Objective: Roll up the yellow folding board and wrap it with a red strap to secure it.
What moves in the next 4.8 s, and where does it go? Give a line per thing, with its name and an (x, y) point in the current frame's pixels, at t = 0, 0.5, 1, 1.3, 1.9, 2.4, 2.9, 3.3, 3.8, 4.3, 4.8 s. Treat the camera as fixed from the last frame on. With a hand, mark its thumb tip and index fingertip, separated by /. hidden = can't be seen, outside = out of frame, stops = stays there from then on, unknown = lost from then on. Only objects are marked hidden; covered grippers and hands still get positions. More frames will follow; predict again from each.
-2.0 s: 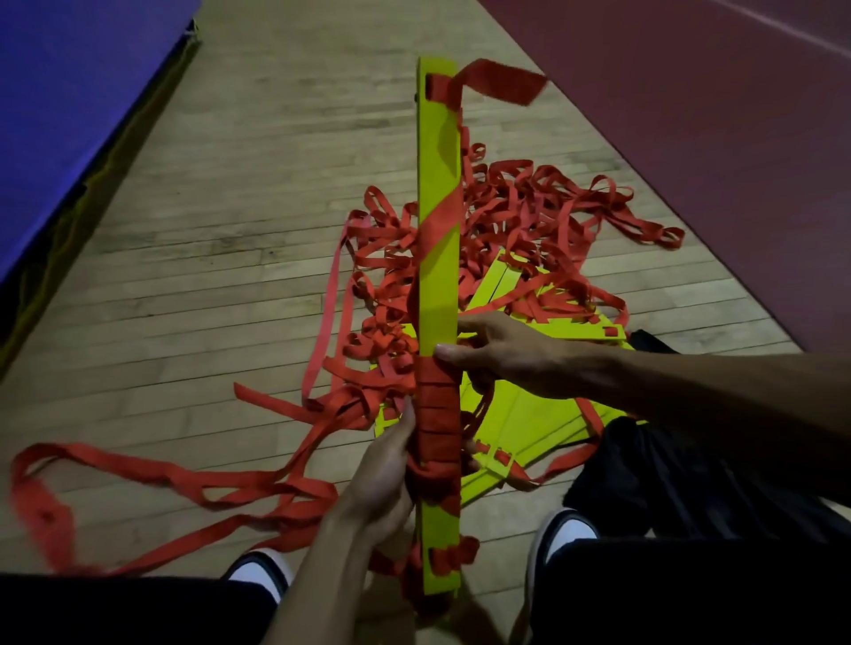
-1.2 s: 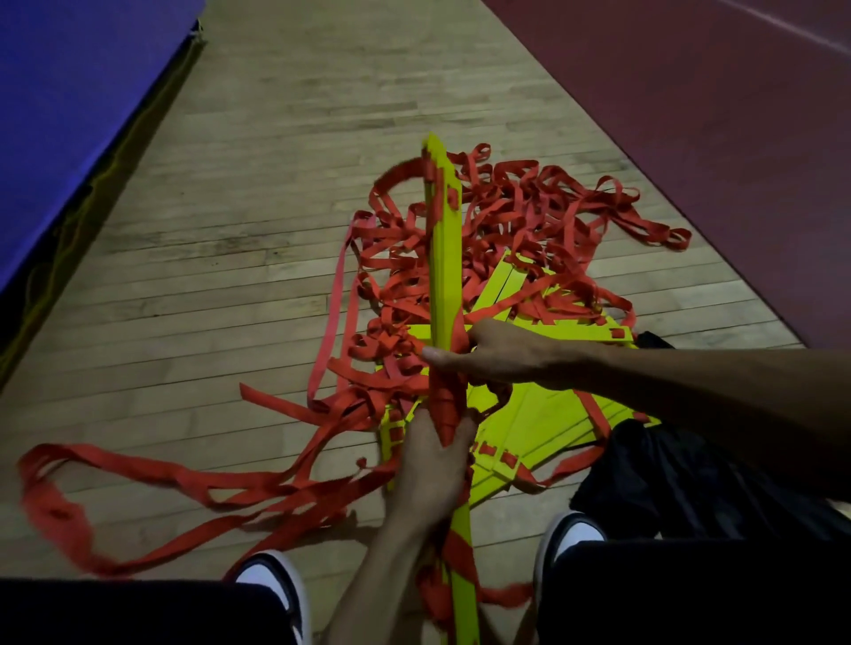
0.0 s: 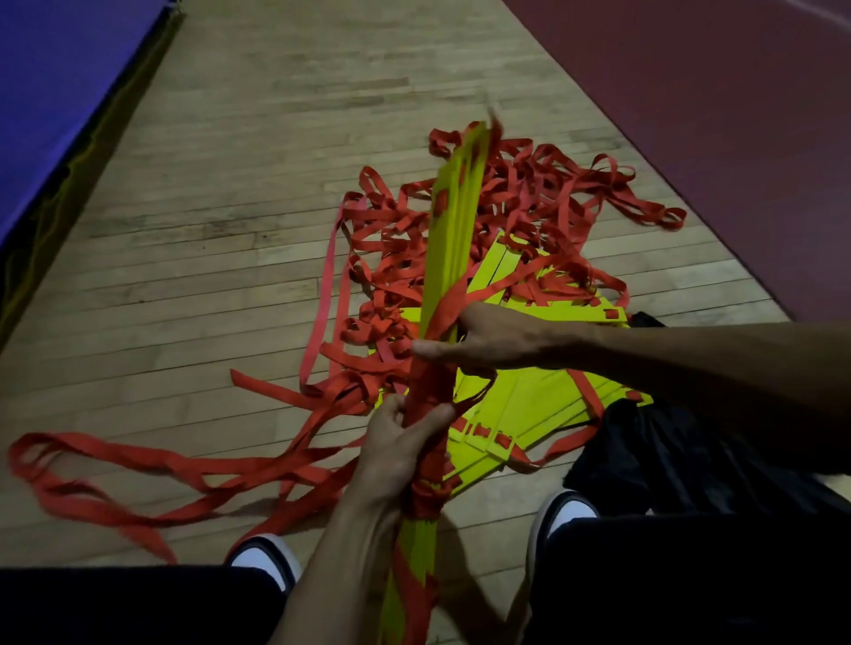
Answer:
bundle of yellow slats with red strap: (431, 386) (421, 398) (430, 399) (425, 393) (433, 393) (430, 392) (429, 391) (429, 395) (423, 408) (426, 399) (425, 400)
left hand: (454, 404)/(436, 406) (448, 392)/(444, 399) (457, 396)/(431, 403) (455, 406)/(461, 420) (441, 394)/(444, 410) (418, 366)/(437, 376) (471, 396)/(441, 397) (441, 386)/(446, 391) (465, 417)/(451, 402) (431, 384)/(439, 394) (426, 369)/(434, 371)
right hand: (409, 346)/(450, 370) (415, 344)/(462, 378) (418, 352)/(462, 378) (420, 357)/(435, 377) (417, 348)/(439, 372) (406, 341)/(447, 367) (412, 344)/(445, 361) (418, 328)/(461, 364) (415, 356)/(454, 376) (422, 334)/(459, 369) (399, 340)/(443, 368)

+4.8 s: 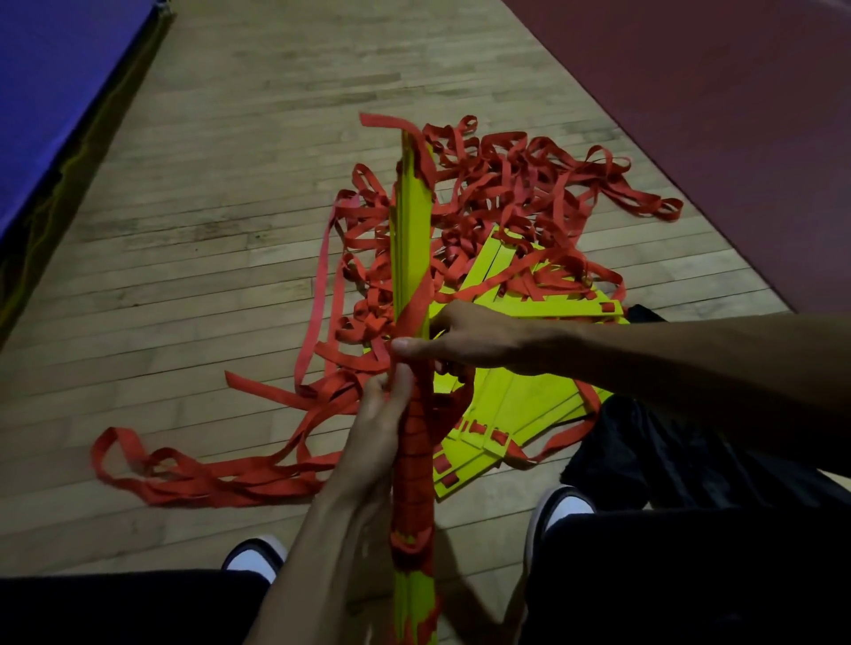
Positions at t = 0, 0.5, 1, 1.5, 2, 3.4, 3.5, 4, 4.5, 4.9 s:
bundle of yellow slats with red strap: (414, 399) (409, 409) (422, 414) (420, 412) (424, 416) (407, 425) (407, 419) (422, 424) stops
left hand: (414, 368)/(423, 369) (445, 385)/(430, 388) (422, 372)/(439, 393) (451, 394)/(420, 387) (415, 374)/(424, 374) (436, 392)/(419, 398) (433, 395)/(416, 392) (411, 372)/(436, 391) (445, 395)/(439, 388) (453, 395)/(437, 390)
right hand: (386, 339)/(431, 367) (386, 351)/(420, 365) (401, 341)/(456, 372) (408, 335)/(455, 369) (415, 318)/(464, 356) (401, 344)/(453, 373) (392, 350)/(443, 376) (410, 313)/(462, 358) (405, 343)/(436, 371) (391, 352)/(440, 377)

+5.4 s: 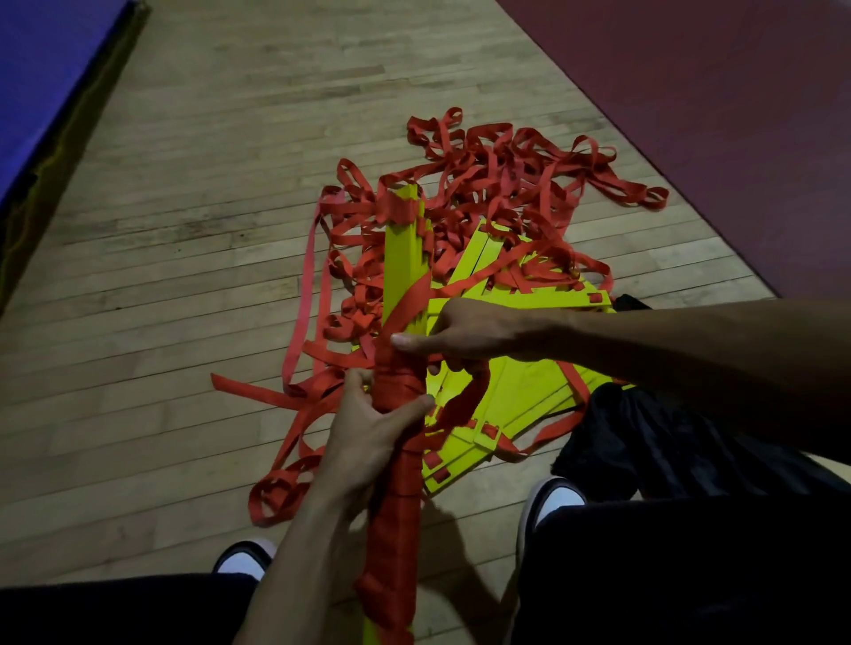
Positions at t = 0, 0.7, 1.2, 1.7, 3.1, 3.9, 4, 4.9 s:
bundle of yellow slats with red strap: (399, 423) (398, 420) (402, 426) (394, 418) (388, 409) (414, 430) (412, 433) (394, 438)
left hand: (439, 396)/(394, 377) (420, 380)/(400, 354) (427, 378)/(423, 392) (420, 362)/(400, 344) (433, 373)/(404, 363) (435, 381)/(425, 385) (434, 384)/(422, 375) (441, 397)/(394, 375)
right hand: (390, 336)/(440, 369) (385, 324)/(437, 363) (402, 329)/(445, 366) (383, 325)/(427, 354) (370, 329)/(419, 357) (398, 321)/(433, 343) (393, 326)/(430, 349) (402, 332)/(443, 355)

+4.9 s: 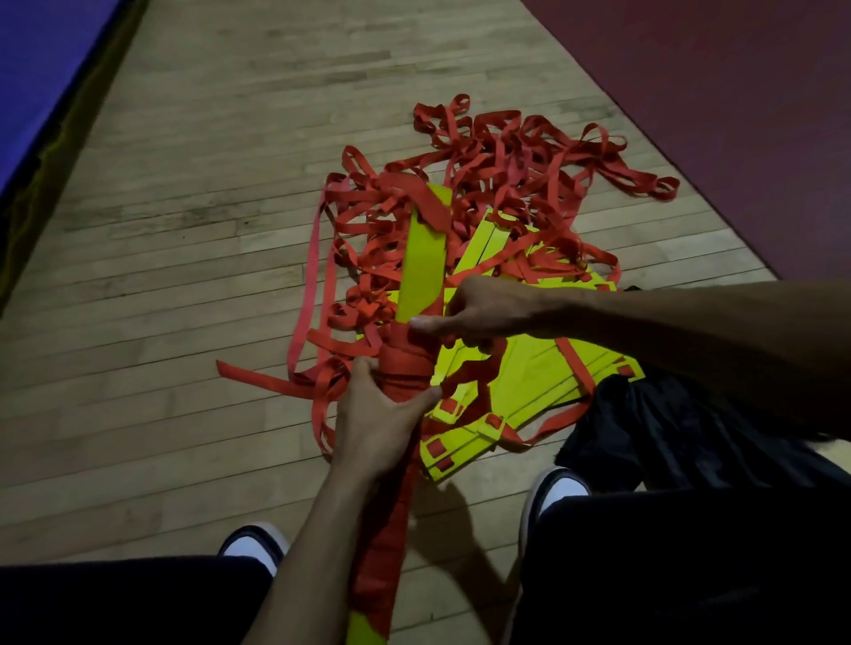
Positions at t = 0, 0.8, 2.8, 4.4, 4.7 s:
bundle of yellow slats with red strap: (399, 426) (425, 421) (409, 422) (407, 420) (389, 420)
left hand: (447, 385)/(400, 363) (444, 381)/(438, 386) (430, 385)/(407, 359) (441, 387)/(424, 383) (431, 370)/(381, 357)
right hand: (408, 319)/(449, 343) (399, 330)/(460, 352) (400, 324)/(421, 334) unknown

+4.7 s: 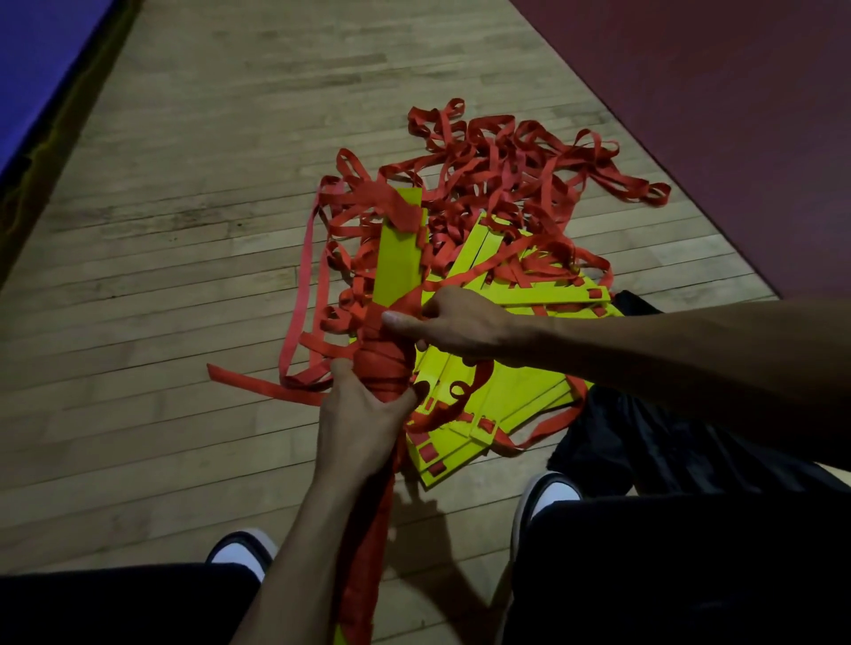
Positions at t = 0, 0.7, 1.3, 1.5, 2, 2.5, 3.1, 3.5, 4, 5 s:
bundle of yellow slats with red strap: (380, 426) (393, 420) (387, 428) (394, 425) (391, 430) (385, 424) (421, 425) (391, 433) (428, 429) (418, 437)
left hand: (422, 375)/(373, 362) (425, 389)/(417, 367) (426, 398)/(390, 380) (425, 377)/(404, 369) (421, 388)/(387, 366) (422, 390)/(368, 372) (413, 370)/(423, 367) (434, 385)/(398, 375) (414, 372)/(426, 372) (439, 387)/(393, 357)
right hand: (383, 313)/(424, 346) (386, 316)/(427, 347) (386, 312)/(430, 350) (400, 298)/(438, 336) (381, 340)/(429, 364) (394, 317)/(444, 341) (379, 330)/(425, 332) (389, 343)/(405, 338) (394, 331)/(398, 322) (382, 335)/(403, 337)

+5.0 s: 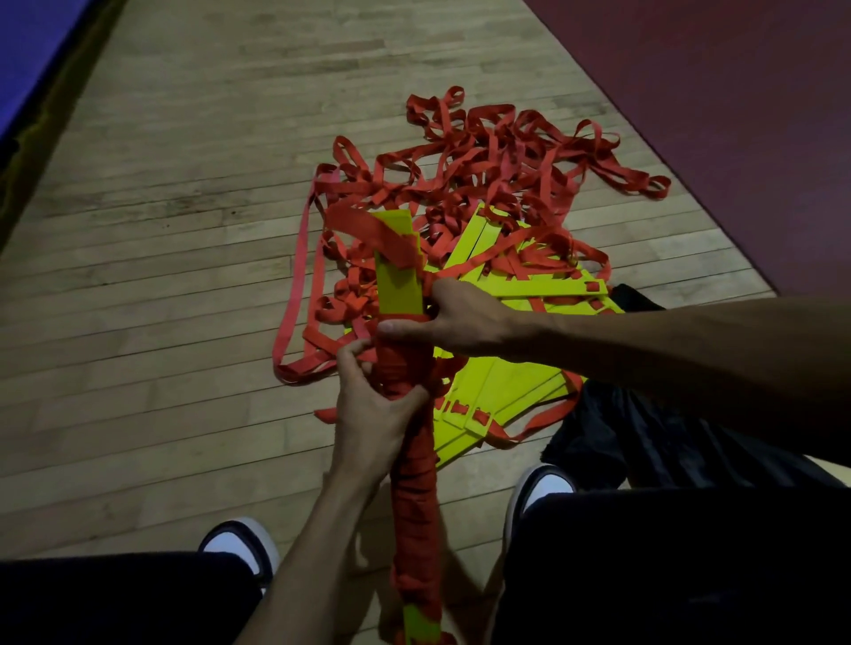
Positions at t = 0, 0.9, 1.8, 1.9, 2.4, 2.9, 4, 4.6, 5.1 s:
bundle of yellow slats with red strap: (411, 428) (407, 420) (395, 429) (388, 431) (398, 435) (411, 435) (417, 433) (407, 429) (404, 428)
left hand: (433, 378)/(387, 347) (409, 365)/(423, 374) (409, 376)/(392, 374) (420, 383)/(395, 366) (406, 373)/(403, 368) (402, 368)/(398, 378) (417, 371)/(414, 340) (443, 371)/(408, 351) (426, 383)/(391, 352)
right hand: (376, 325)/(397, 327) (390, 315)/(417, 326) (392, 313)/(429, 333) (380, 320)/(429, 339) (393, 317)/(436, 338) (392, 309)/(431, 332) (384, 332)/(440, 336) (387, 323)/(416, 325) (373, 339)/(435, 344)

